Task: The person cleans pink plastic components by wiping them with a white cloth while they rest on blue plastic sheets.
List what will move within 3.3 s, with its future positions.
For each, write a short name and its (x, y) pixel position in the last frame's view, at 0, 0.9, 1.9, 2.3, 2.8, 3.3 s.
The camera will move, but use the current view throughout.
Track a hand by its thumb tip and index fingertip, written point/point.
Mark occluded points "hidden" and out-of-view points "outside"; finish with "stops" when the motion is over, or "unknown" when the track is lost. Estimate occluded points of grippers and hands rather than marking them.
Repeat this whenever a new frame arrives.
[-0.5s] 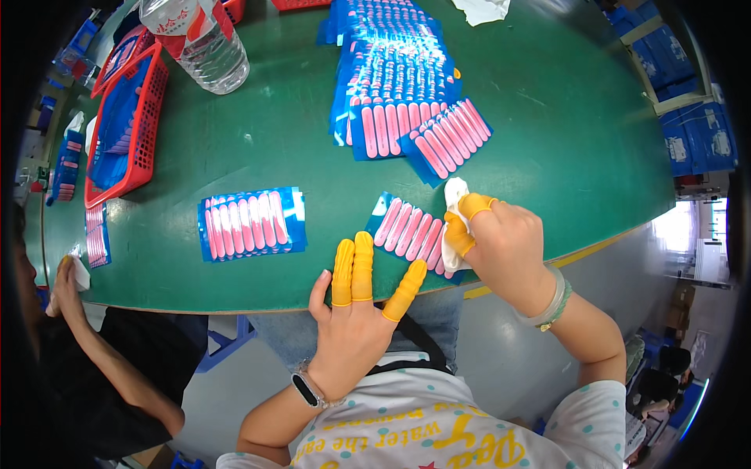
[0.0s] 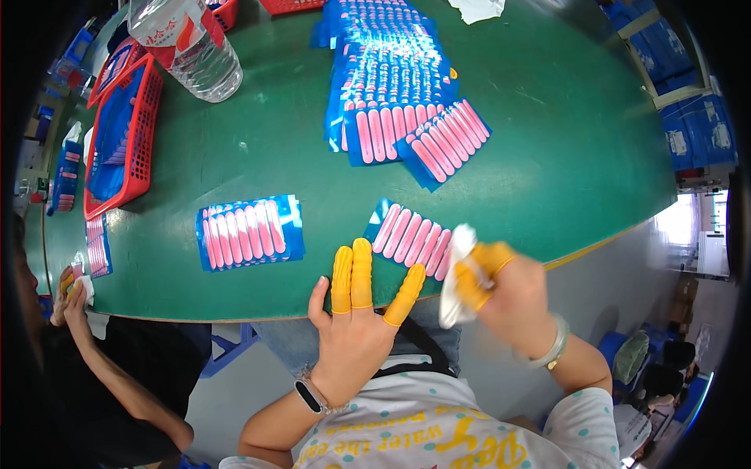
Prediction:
white cloth: (455, 276) (434, 323) (484, 266) (508, 245) (528, 244) (403, 226)
blue sheet with pink plastic strips: (412, 240) (423, 243) (271, 297) (259, 270) stops
blue sheet with pink plastic strips: (446, 142) (446, 142) (446, 142) (446, 142) (443, 149) (409, 260)
left hand: (382, 303)/(418, 269) (384, 304)/(415, 275) (329, 346)/(293, 315) (307, 327)/(275, 292) (465, 267)/(451, 212) (401, 322)/(410, 282)
right hand: (452, 279)/(468, 265) (437, 319)/(454, 301) (486, 248)/(498, 250) (512, 230)/(518, 229) (533, 226)/(538, 221) (408, 217)/(411, 194)

